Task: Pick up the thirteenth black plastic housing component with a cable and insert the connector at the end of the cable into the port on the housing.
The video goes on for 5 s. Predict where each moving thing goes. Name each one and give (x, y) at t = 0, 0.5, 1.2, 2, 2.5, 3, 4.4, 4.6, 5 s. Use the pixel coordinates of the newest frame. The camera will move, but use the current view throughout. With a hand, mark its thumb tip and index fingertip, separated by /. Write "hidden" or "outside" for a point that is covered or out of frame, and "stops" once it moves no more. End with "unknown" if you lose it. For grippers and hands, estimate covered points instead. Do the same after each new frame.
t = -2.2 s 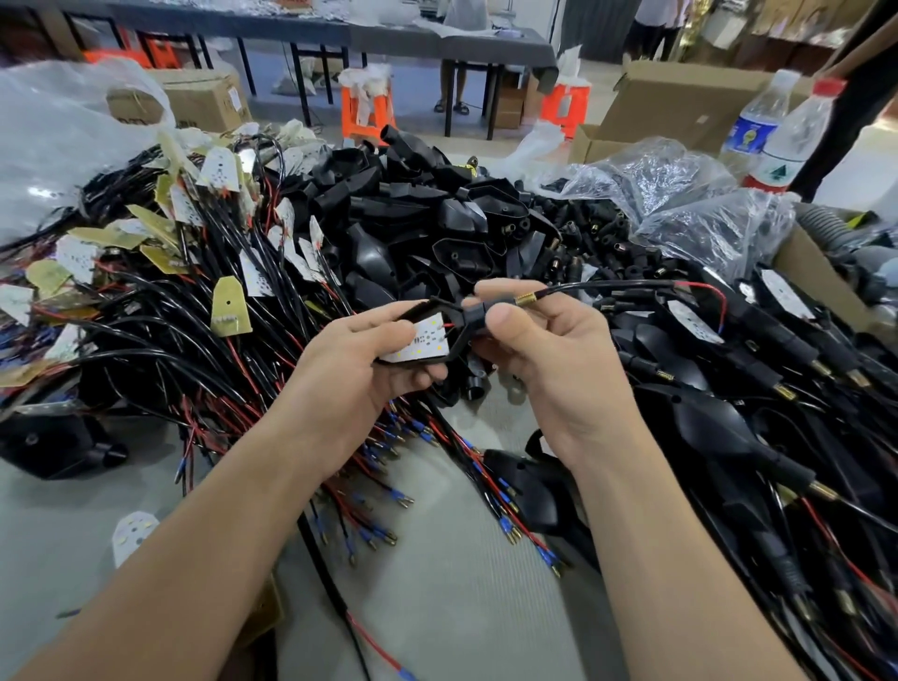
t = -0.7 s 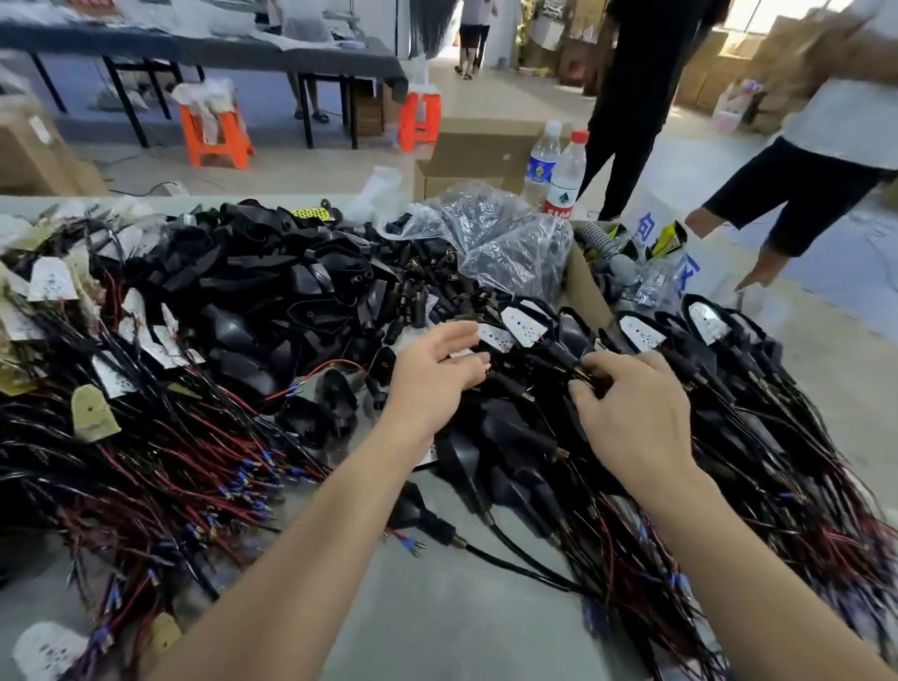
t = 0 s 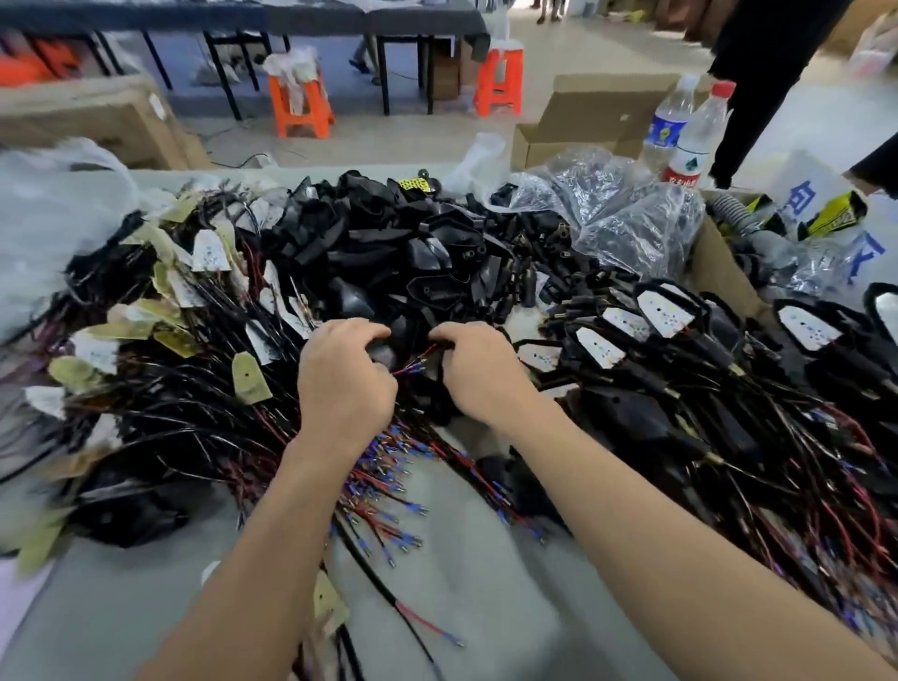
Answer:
LED board with black cable: (400, 371) (342, 363) (446, 265) (567, 259) (567, 281) (512, 299) (454, 336) (435, 345) (391, 392)
black plastic housing shell: hidden hidden hidden hidden hidden (472, 340) (435, 420) (417, 391) (398, 408)
left hand: (371, 373)/(381, 334) (326, 363)/(313, 313) (436, 344)/(455, 342) (479, 374)/(447, 385) (466, 364)/(437, 333) (470, 341)/(460, 287) (424, 381)/(456, 378) (396, 369)/(445, 365) (395, 370)/(411, 366)
right hand: (452, 356)/(428, 333) (347, 376)/(347, 371) (445, 253)/(422, 263) (543, 292)/(532, 292) (534, 322)/(539, 314) (512, 352)/(496, 339) (435, 372)/(444, 390) (420, 407)/(429, 412) (422, 429)/(404, 417)

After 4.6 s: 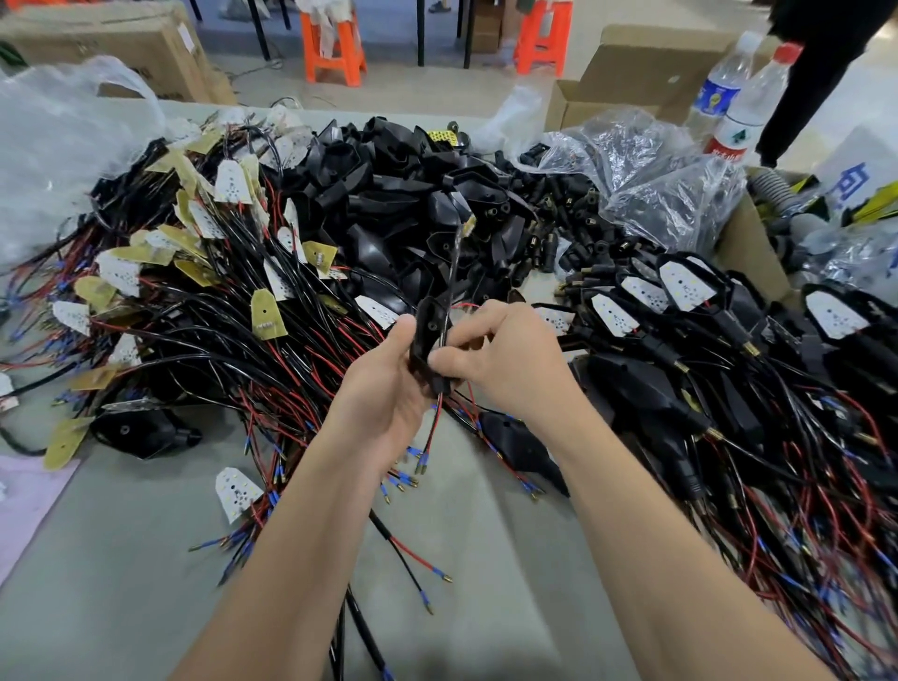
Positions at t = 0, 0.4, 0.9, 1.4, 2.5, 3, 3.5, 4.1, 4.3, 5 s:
LED board with black cable: (450, 295) (403, 339) (423, 381) (411, 359) (322, 254) (316, 273) (308, 338) (453, 413) (442, 406) (471, 450)
black plastic housing shell: (428, 341) (408, 356) (383, 325) (346, 305) (385, 307) (333, 291) (291, 335) (447, 427) (437, 422) (468, 432)
left hand: (410, 317)/(459, 319) (409, 318)/(425, 315) (403, 344)/(396, 287) (350, 305)/(352, 253) (383, 321)/(384, 255) (326, 302)/(321, 238) (300, 316)/(321, 296) (444, 400)/(439, 390) (433, 393)/(424, 387) (434, 272)/(458, 269)
right hand: (430, 356)/(439, 360) (430, 377)/(413, 364) (450, 415)/(441, 431) (502, 394)/(491, 381) (433, 357)/(407, 355) (443, 359)/(419, 366) (457, 299)/(443, 302) (462, 294)/(444, 265) (456, 308)/(474, 264) (443, 378)/(429, 366)

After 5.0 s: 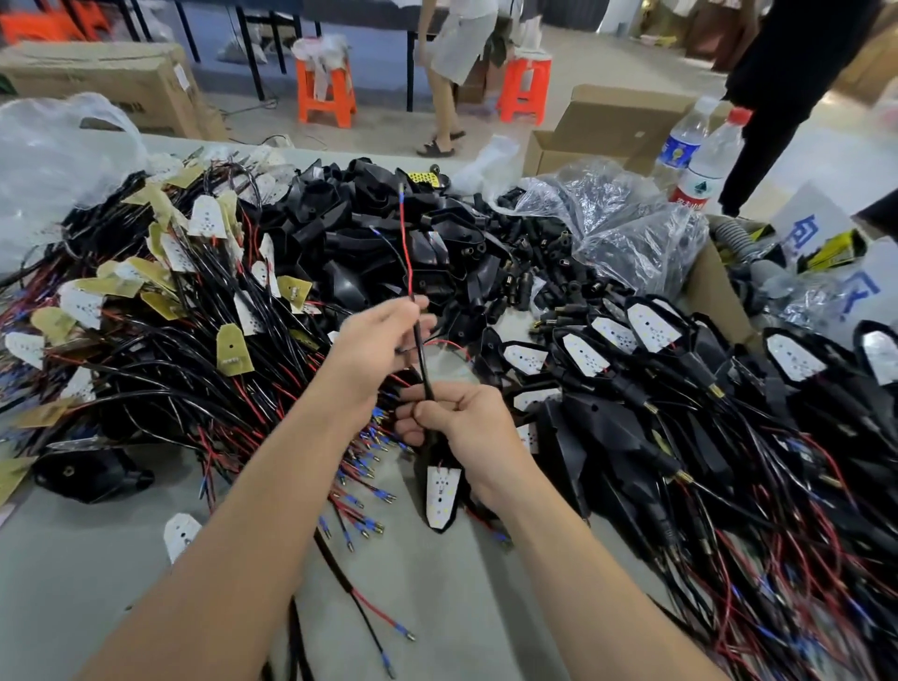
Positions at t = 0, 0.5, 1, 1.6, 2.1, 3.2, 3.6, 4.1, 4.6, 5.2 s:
LED board with black cable: (442, 493) (448, 533) (426, 567) (384, 464) (374, 498) (375, 501) (403, 479) (402, 478) (396, 475) (409, 470)
black plastic housing shell: (439, 473) (438, 516) (424, 536) (423, 535) (416, 557) (422, 564) (432, 564) (433, 558) (428, 556) (426, 553)
black stem connector with brass thread: hidden hidden hidden (438, 320) (448, 339) (435, 348) (447, 337) (445, 339) (424, 352) (451, 346)
left hand: (408, 310)/(432, 307) (388, 316)/(400, 298) (404, 335)/(404, 314) (379, 342)/(387, 329) (364, 352)/(383, 332) (377, 353)/(388, 357) (401, 369)/(400, 359) (407, 364)/(400, 364) (396, 362)/(395, 362) (404, 359)/(408, 363)
right hand: (416, 416)/(400, 404) (453, 345)/(439, 349) (559, 302)/(554, 310) (452, 316)/(446, 311) (450, 338)/(460, 329) (432, 345)/(431, 336) (446, 337)/(447, 327) (443, 338)/(445, 328) (430, 338)/(415, 333) (469, 322)/(432, 331)

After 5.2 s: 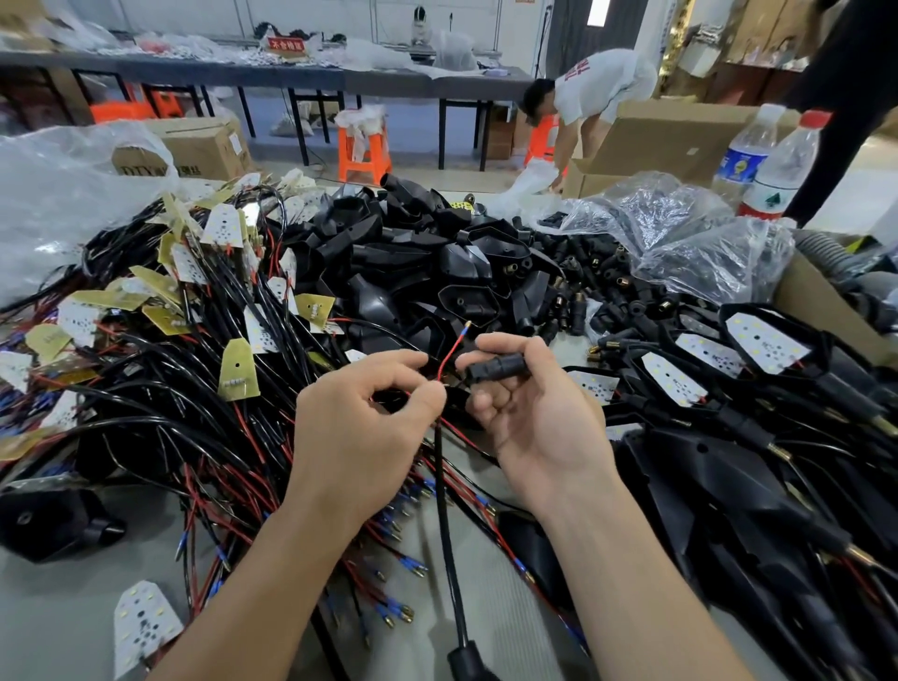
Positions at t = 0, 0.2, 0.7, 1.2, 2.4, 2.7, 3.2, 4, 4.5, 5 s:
LED board with black cable: (445, 534) (456, 535) (434, 533) (425, 541) (456, 516) (444, 534) (463, 517) (463, 531) (454, 533) (452, 536)
black plastic housing shell: (470, 667) (475, 668) (471, 660) hidden (482, 647) (470, 666) (485, 652) (485, 661) (488, 672) (485, 672)
black stem connector with brass thread: (498, 368) (493, 368) (471, 379) (466, 386) (494, 372) (477, 390) (502, 375) (479, 383) (468, 377) (466, 376)
left hand: (439, 381)/(444, 387) (454, 394)/(460, 401) (435, 382)/(438, 386) (423, 367)/(446, 366) (435, 388)/(444, 395) (428, 382)/(442, 385) (430, 377)/(441, 381) (445, 394)/(453, 385) (437, 382)/(432, 373) (440, 385)/(434, 365)
right hand: (519, 339)/(473, 348) (514, 340)/(469, 348) (476, 359)/(455, 358) (487, 347)/(437, 368) (521, 347)/(478, 357) (498, 356)/(469, 374) (527, 350)/(490, 360) (500, 352)/(462, 359) (489, 351)/(468, 349) (485, 353)/(481, 360)

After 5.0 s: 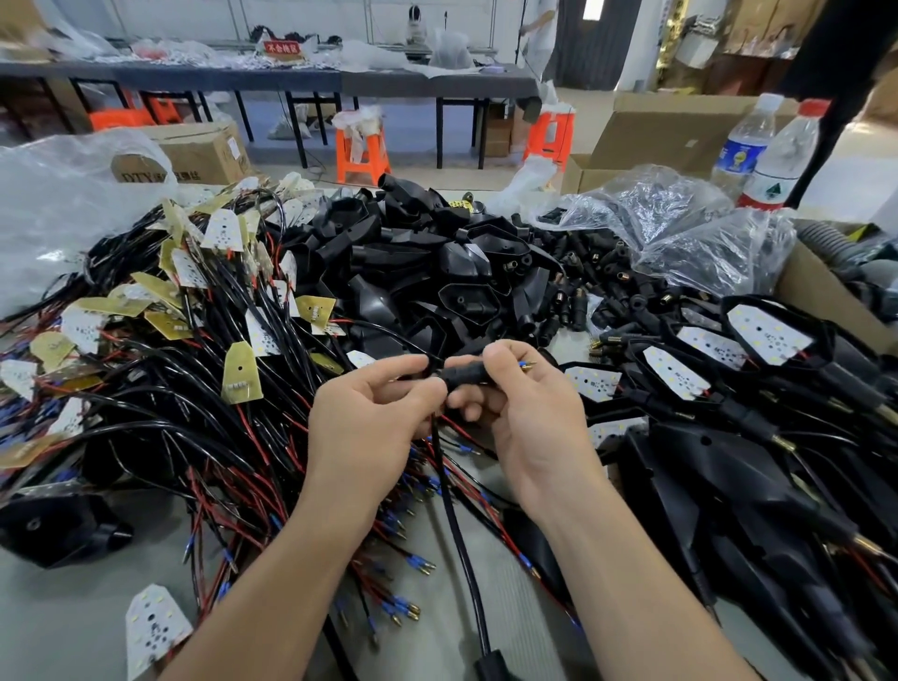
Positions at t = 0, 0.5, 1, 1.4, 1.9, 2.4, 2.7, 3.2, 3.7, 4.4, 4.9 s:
LED board with black cable: (456, 534) (445, 535) (453, 538) (449, 530) (438, 527) (481, 529) (482, 530) (414, 561) (430, 510) (447, 420) (448, 426)
black plastic housing shell: (492, 668) (483, 670) (491, 669) (485, 660) (470, 654) (486, 671) (481, 669) (378, 574) (383, 540) (430, 404) (436, 407)
black stem connector with brass thread: (467, 374) (460, 391) (480, 392) (474, 375) (475, 374) (490, 387) (503, 418) (466, 368) (492, 358) (501, 366) (505, 367)
left hand: (441, 383)/(435, 363) (448, 415)/(444, 336) (459, 412)/(468, 408) (462, 391)/(441, 338) (459, 388)/(463, 372) (472, 387)/(490, 433) (509, 436)/(494, 462) (455, 389)/(480, 420) (465, 398)/(494, 409) (443, 445)/(469, 397) (471, 459)/(484, 408)
right hand: (485, 350)/(482, 357) (474, 351)/(457, 380) (492, 341)/(481, 371) (480, 349)/(468, 362) (496, 338)/(463, 357) (515, 329)/(491, 367) (536, 323)/(510, 358) (575, 305)/(527, 319) (495, 351)/(488, 340) (478, 385)/(481, 359) (483, 390)/(482, 360)

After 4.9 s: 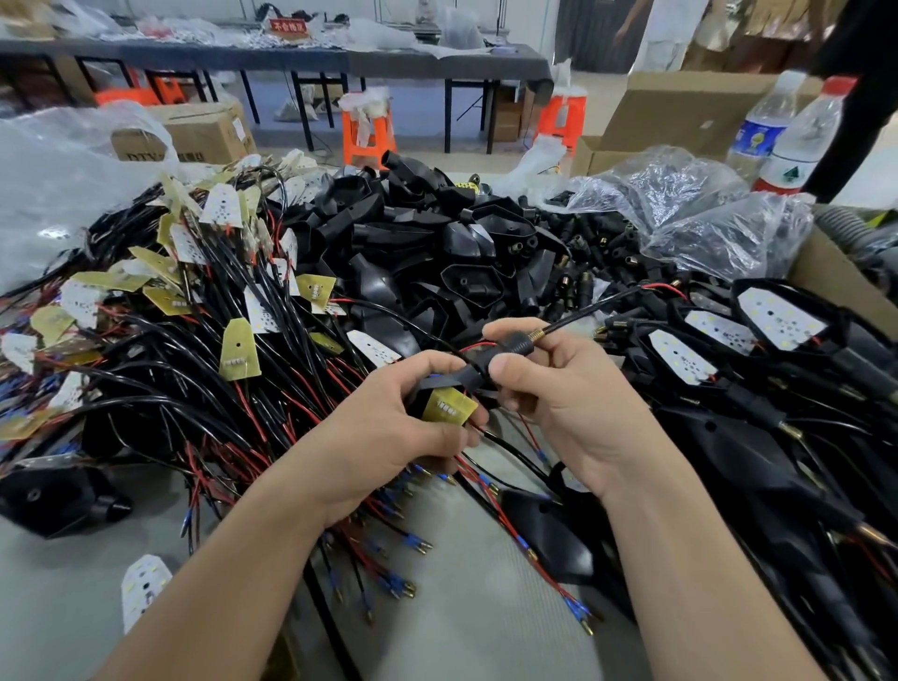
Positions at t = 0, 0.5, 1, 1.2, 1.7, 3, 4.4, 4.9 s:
LED board with black cable: (449, 407) (448, 372) (421, 355) (427, 364) (435, 372) (403, 365) (398, 363) (417, 364)
black plastic housing shell: (436, 388) (432, 372) (439, 383) (441, 389) (441, 398) (409, 386) (418, 375) (432, 388)
black stem connector with brass thread: (508, 348) (509, 356) (506, 354) (504, 352) (506, 345) (485, 344) (484, 348) (513, 358)
left hand: (472, 441)/(486, 389) (454, 400)/(461, 354) (435, 346)/(446, 334) (430, 352)/(425, 350) (429, 349)/(453, 382) (395, 333)/(417, 337) (380, 331)/(398, 342) (409, 331)/(414, 350)
right hand: (485, 371)/(484, 341) (508, 313)/(527, 358) (503, 312)/(520, 359) (501, 312)/(508, 347) (506, 310)/(514, 345) (473, 360)/(459, 338) (455, 371)/(461, 342) (453, 383)/(468, 356)

